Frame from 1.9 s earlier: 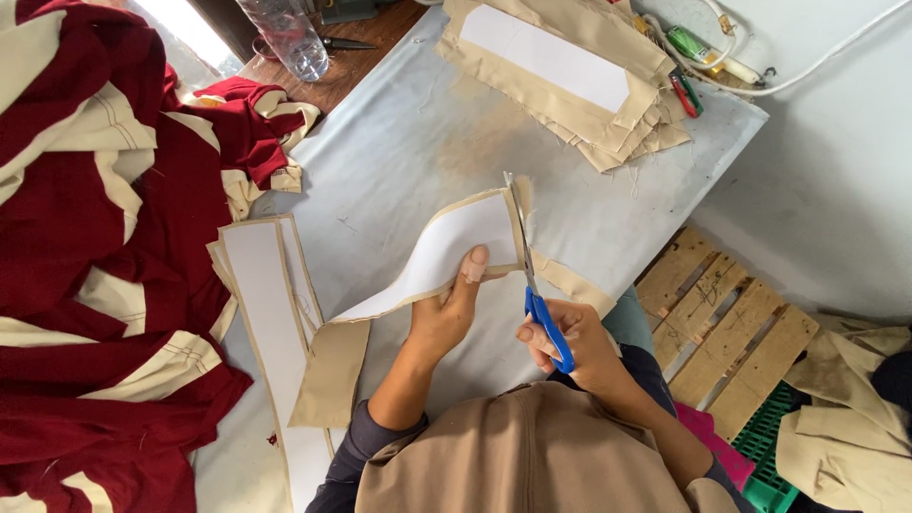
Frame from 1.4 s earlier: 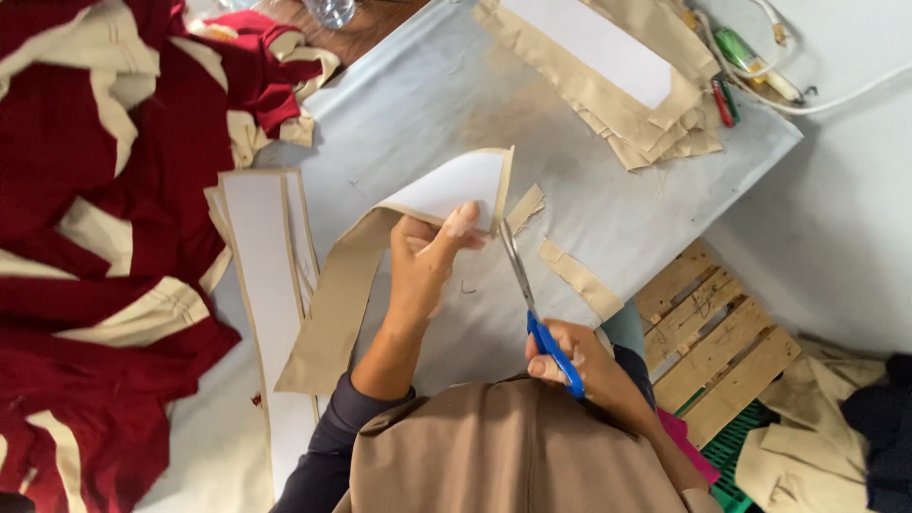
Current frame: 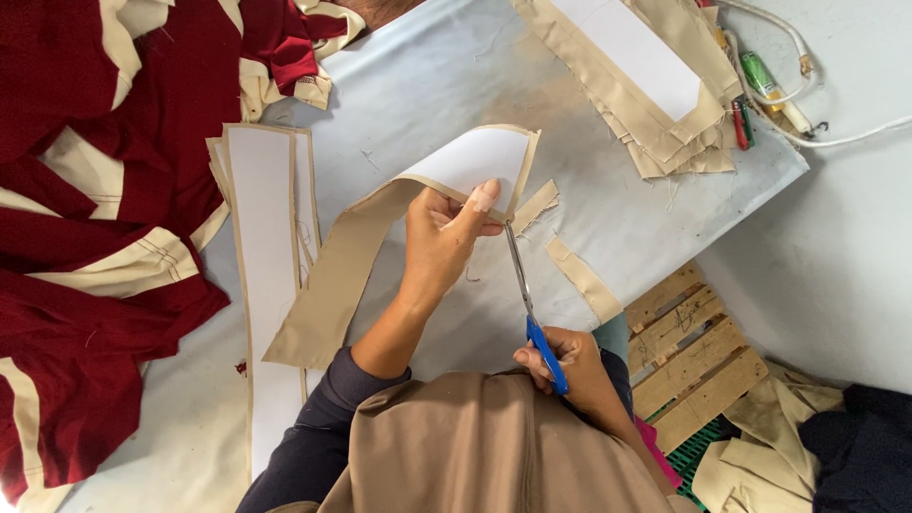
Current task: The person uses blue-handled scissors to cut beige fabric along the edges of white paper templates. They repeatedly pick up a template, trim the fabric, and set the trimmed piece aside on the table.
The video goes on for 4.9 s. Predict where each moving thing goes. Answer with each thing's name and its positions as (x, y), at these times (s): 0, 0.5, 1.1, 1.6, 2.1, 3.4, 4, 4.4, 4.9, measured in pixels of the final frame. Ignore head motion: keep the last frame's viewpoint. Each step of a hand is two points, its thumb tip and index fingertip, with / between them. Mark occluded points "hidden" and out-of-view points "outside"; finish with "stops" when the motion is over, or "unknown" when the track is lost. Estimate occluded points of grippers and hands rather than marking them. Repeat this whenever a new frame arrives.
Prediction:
blue-handled scissors: (533, 322) (558, 299) (560, 301) (558, 307) (591, 233) (514, 305) stops
long beige fabric strip with white rectangular template: (413, 180) (417, 170) (518, 173) (509, 158) (544, 170) (484, 88) stops
left hand: (496, 190)/(486, 178) (401, 224)/(377, 157) (463, 188)/(479, 163) (466, 199)/(474, 194) (526, 194)/(528, 168) (456, 165)/(464, 170) stops
right hand: (513, 356)/(529, 366) (541, 323)/(541, 344) (544, 320)/(541, 342) (542, 329)/(543, 349) (538, 257)/(552, 253) (499, 344)/(509, 338) stops

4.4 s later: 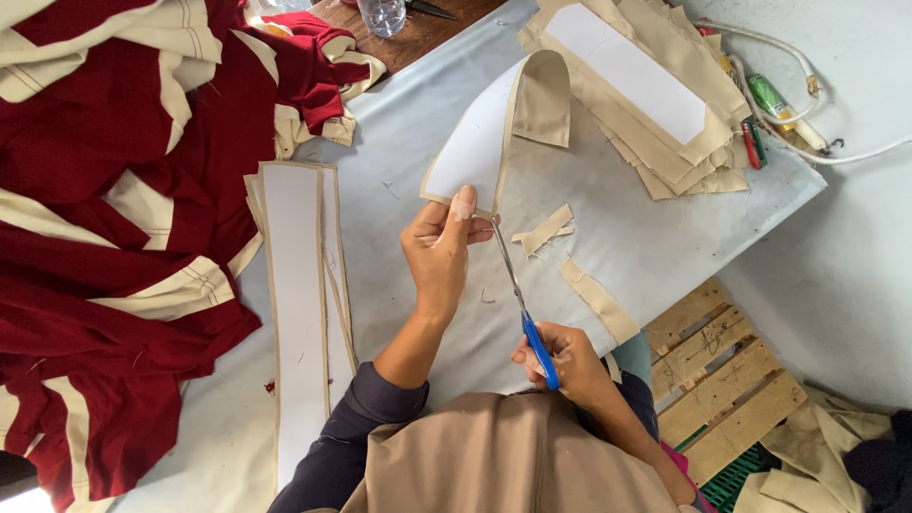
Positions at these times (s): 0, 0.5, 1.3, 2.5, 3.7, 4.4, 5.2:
blue-handled scissors: (526, 318) (527, 324) (697, 305) (693, 285) (610, 153) (566, 120) (562, 157)
long beige fabric strip with white rectangular template: (489, 117) (486, 119) (384, 318) (302, 322) (291, 279) stops
beige fabric piece with white angle-cornered template: (627, 73) (627, 73) (627, 73) (627, 73) (627, 73) (627, 73) (601, 34)
left hand: (468, 193)/(475, 198) (462, 191)/(471, 197) (300, 350)/(286, 317) (282, 335)/(259, 319) (496, 212)/(503, 198) (503, 218)/(512, 207) (511, 219)/(520, 208)
right hand: (512, 354)/(523, 356) (509, 355)/(521, 360) (610, 335)/(609, 335) (608, 315)/(618, 317) (611, 232)/(619, 243) (637, 201)/(629, 200) (728, 99)/(729, 95)

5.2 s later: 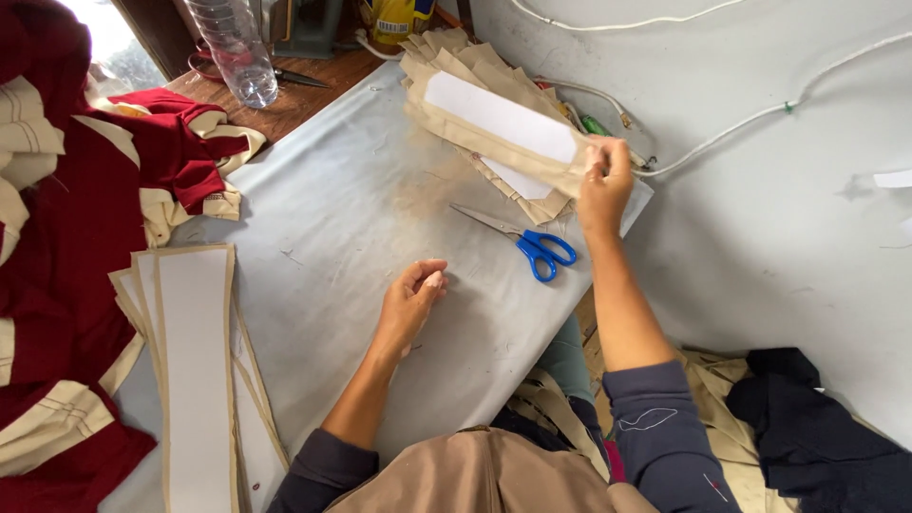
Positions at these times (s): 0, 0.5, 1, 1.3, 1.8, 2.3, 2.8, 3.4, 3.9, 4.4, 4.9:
blue-handled scissors: (526, 239) (526, 239) (526, 239) (522, 252) (547, 267) (500, 340) (550, 243) (427, 343) (432, 323) stops
beige fabric piece with white angle-cornered template: (502, 121) (575, 245) (400, 239) (374, 249) (380, 251) (380, 266) (404, 279) (351, 278) (356, 281) (362, 284) (361, 287)
left hand: (438, 279)/(444, 267) (481, 325)/(448, 251) (422, 283)/(443, 287) (419, 267)/(417, 264) (421, 251)/(432, 265) (406, 269)/(417, 266) (413, 291)/(437, 283) (368, 274)/(366, 244) (375, 271)/(404, 246) (384, 283)/(415, 259) (384, 282)/(416, 258)
right hand: (594, 150)/(594, 147) (642, 151)/(618, 150) unknown

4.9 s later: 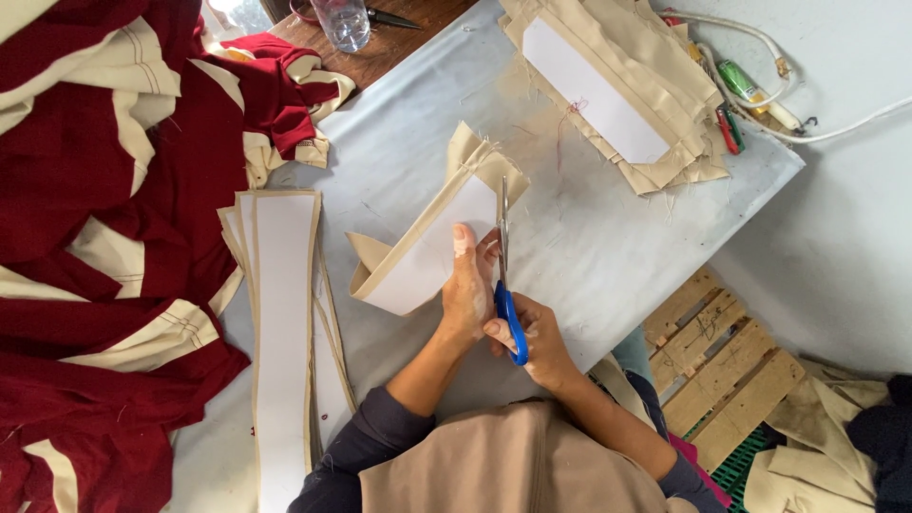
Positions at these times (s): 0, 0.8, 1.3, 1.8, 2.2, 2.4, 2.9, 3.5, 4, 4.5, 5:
blue-handled scissors: (504, 291) (506, 297) (525, 329) (528, 335) (528, 333) (526, 333) (527, 330) (528, 323) (528, 313) stops
beige fabric piece with white angle-cornered template: (432, 242) (423, 239) (390, 213) (389, 212) (391, 212) (391, 212) (390, 211) (411, 223) (431, 237) stops
left hand: (454, 241)/(492, 217) (445, 219)/(482, 190) (439, 221)/(444, 219) (441, 233)/(453, 218) (448, 230)/(450, 207) (446, 231)/(449, 207) (448, 228)/(453, 206) (462, 229)/(462, 213) (496, 241)/(482, 211) stops
right hand: (480, 320)/(490, 322) (484, 322)/(496, 339) (519, 373)/(527, 375) (521, 373)/(536, 378) (519, 371)/(534, 374) (519, 373)/(532, 373) (518, 366)/(533, 372) (524, 369)/(529, 372) (516, 349)/(512, 351) (513, 345)/(510, 349) (508, 339)/(520, 359)

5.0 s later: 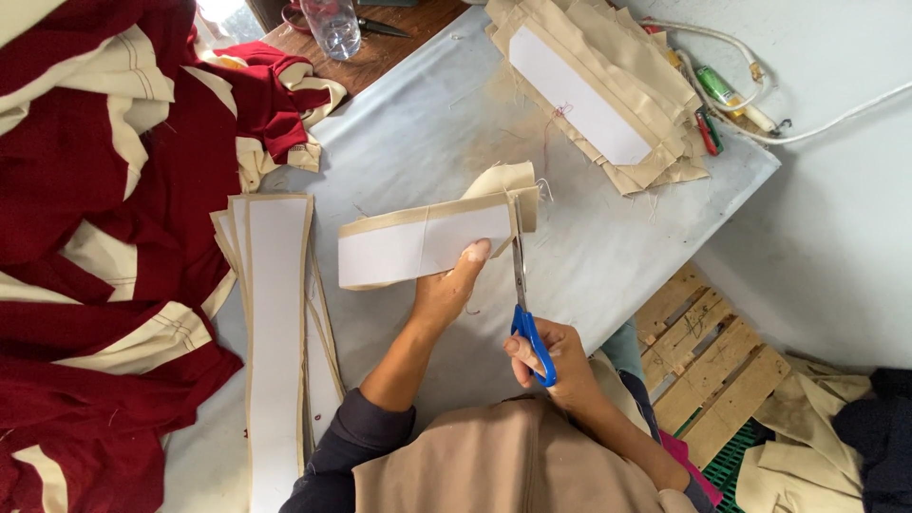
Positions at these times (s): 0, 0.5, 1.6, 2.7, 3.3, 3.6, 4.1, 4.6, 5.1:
blue-handled scissors: (522, 311) (515, 318) (523, 308) (562, 283) (561, 220) (548, 211) (523, 227) (544, 248) (624, 198)
beige fabric piece with white angle-cornered template: (428, 242) (422, 259) (449, 267) (442, 268) (455, 307) (422, 214) (386, 235) (432, 236) (549, 205)
left hand: (495, 242)/(482, 212) (477, 251)/(485, 232) (507, 251)/(518, 230) (503, 262)/(514, 246) (472, 368)/(489, 352) (383, 252)/(367, 224) (296, 230)/(349, 187) (310, 196)/(387, 197) (468, 224)/(532, 244)
right hand: (504, 339)/(516, 359) (499, 350)/(508, 361) (502, 331)/(507, 349) (534, 294)/(531, 311) (523, 247)/(537, 246) (517, 240)/(530, 241) (497, 255)/(510, 257) (512, 309)/(515, 275) (553, 217)/(570, 199)

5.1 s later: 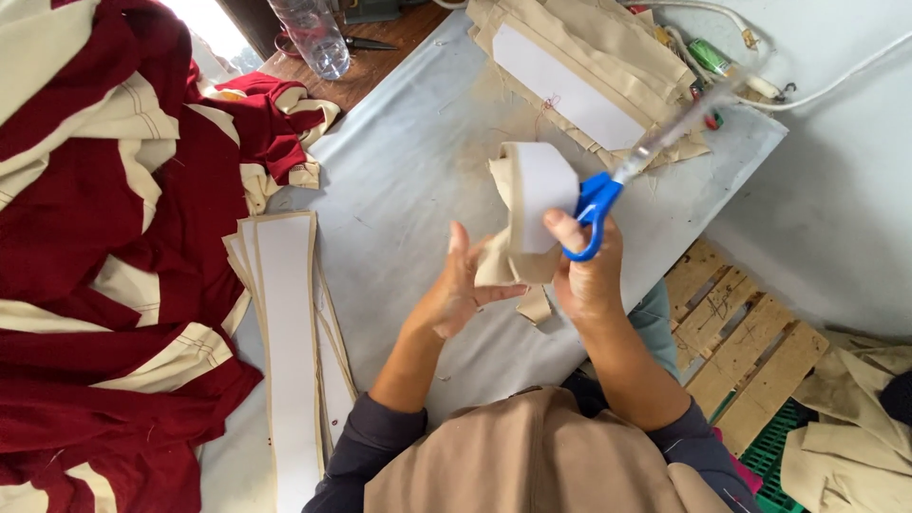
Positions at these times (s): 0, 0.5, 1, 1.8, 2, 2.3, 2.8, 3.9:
blue-handled scissors: (610, 185) (531, 202) (546, 166) (499, 305) (501, 304) (498, 287) stops
beige fabric piece with white angle-cornered template: (536, 200) (447, 241) (463, 228) (369, 221) (384, 219) (399, 224) (393, 224) (392, 223)
left hand: (457, 226)/(528, 240) (422, 293)/(455, 185) (409, 252)/(464, 201) (391, 231)/(386, 209) (406, 225)/(411, 225) (426, 222)/(418, 209) (419, 208)/(394, 193) (416, 200)/(392, 194)
right hand: (541, 211)/(556, 191) (507, 260)/(515, 227) (515, 223)/(527, 195) (500, 366)/(491, 338) (500, 367)/(496, 341) (489, 345)/(489, 319) (492, 345)/(492, 322) (487, 328)/(498, 327)

